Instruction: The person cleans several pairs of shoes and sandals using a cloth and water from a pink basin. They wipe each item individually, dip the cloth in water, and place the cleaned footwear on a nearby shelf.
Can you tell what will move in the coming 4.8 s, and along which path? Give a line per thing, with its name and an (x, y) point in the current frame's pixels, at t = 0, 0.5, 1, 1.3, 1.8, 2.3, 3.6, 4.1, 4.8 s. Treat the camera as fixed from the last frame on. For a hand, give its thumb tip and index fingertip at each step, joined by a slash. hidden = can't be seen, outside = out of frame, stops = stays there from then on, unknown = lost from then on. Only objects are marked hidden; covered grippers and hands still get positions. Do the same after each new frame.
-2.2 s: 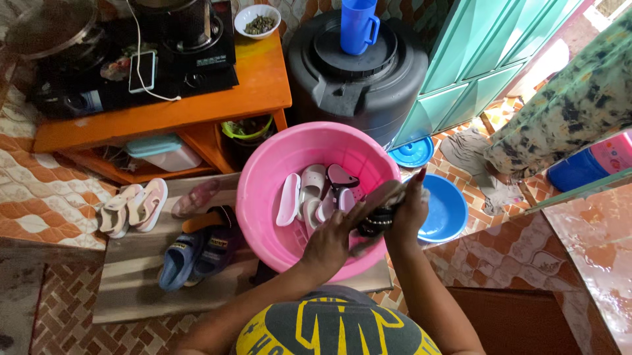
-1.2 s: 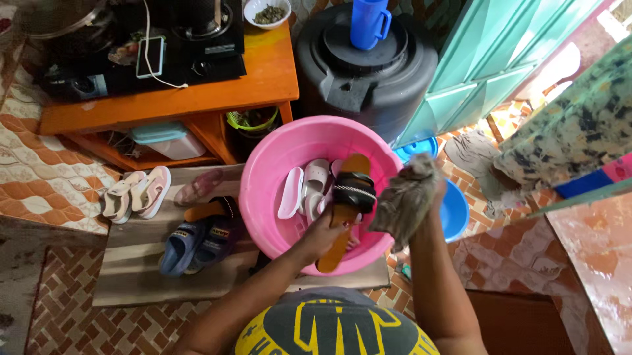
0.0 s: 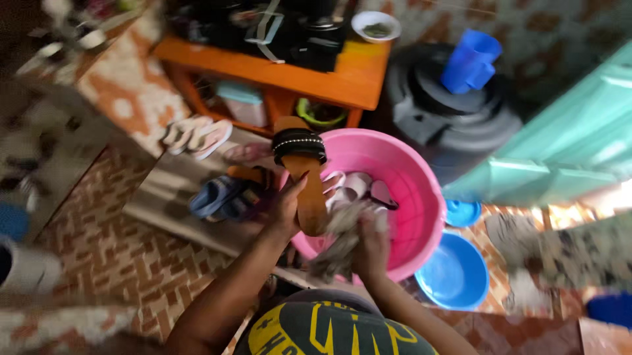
grey cloth: (341, 240) (214, 260) (150, 258) (60, 238) (68, 210) (188, 244) (288, 202) (286, 230) (283, 220)
tan sandal with black studded strap: (302, 173) (139, 185) (122, 245) (19, 213) hidden hidden hidden hidden hidden
tan sandal with black studded strap: (250, 176) (250, 176) (250, 176) (250, 176) (250, 176) (250, 176) (250, 176) (270, 187) (272, 125)
left hand: (304, 174)/(320, 163) (154, 201)/(165, 185) (137, 245)/(143, 244) outside/(15, 219) (45, 205)/(68, 203) (190, 236)/(191, 231) (242, 165)/(239, 154) (252, 181)/(253, 174) (241, 132)/(259, 130)
right hand: (359, 215)/(350, 209) (211, 223)/(207, 212) (136, 266)/(146, 259) (19, 209)/(28, 216) (58, 195)/(55, 200) (190, 231)/(187, 220) (310, 191)/(298, 189) (301, 222)/(298, 223) (288, 223)/(305, 211)

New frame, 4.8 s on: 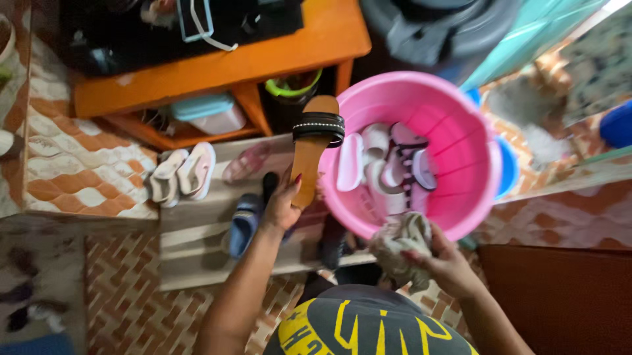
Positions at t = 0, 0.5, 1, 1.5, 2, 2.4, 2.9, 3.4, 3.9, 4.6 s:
grey cloth: (401, 247) (520, 259) (467, 208) (512, 197) (493, 166) (533, 214) (621, 141) outside (579, 148) (495, 225)
tan sandal with black studded strap: (313, 148) (469, 171) (468, 147) (527, 118) (526, 104) (518, 130) (536, 157) (490, 169) (495, 187) (531, 202)
left hand: (293, 180)/(303, 162) (419, 154)/(470, 158) (445, 147)/(491, 153) (466, 137)/(505, 141) (462, 126)/(506, 127) (486, 139)/(510, 132) (517, 190)/(520, 176) (462, 186)/(501, 149) (483, 199)/(501, 153) (487, 209)/(539, 172)
right hand: (416, 250)/(412, 222) (526, 222)/(542, 193) (467, 195)/(475, 172) (494, 172)/(528, 140) (475, 175)/(514, 143) (592, 205)/(582, 183) (577, 138)/outside outside (537, 164)/(561, 158) (533, 191)/(529, 188)

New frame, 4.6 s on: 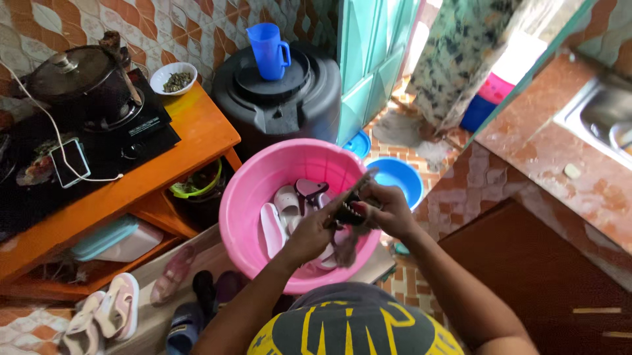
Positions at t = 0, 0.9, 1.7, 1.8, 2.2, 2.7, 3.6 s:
grey cloth: (354, 235) (373, 147) (361, 174) (371, 172) (366, 228) (385, 185) (387, 192)
tan sandal with black studded strap: (348, 209) (348, 196) (341, 223) (342, 218) (340, 220) (333, 206) (327, 208)
left hand: (336, 225)/(350, 187) (351, 220)/(352, 188) (344, 228)/(345, 192) (345, 234)/(350, 196) (344, 235)/(354, 200) (334, 220)/(336, 196) (324, 224)/(328, 196)
right hand: (362, 200)/(364, 199) (368, 158)/(369, 146) (371, 181)/(373, 171) (364, 190)/(370, 180) (358, 196)/(358, 192) (404, 166)/(379, 164) (398, 159)/(389, 161)

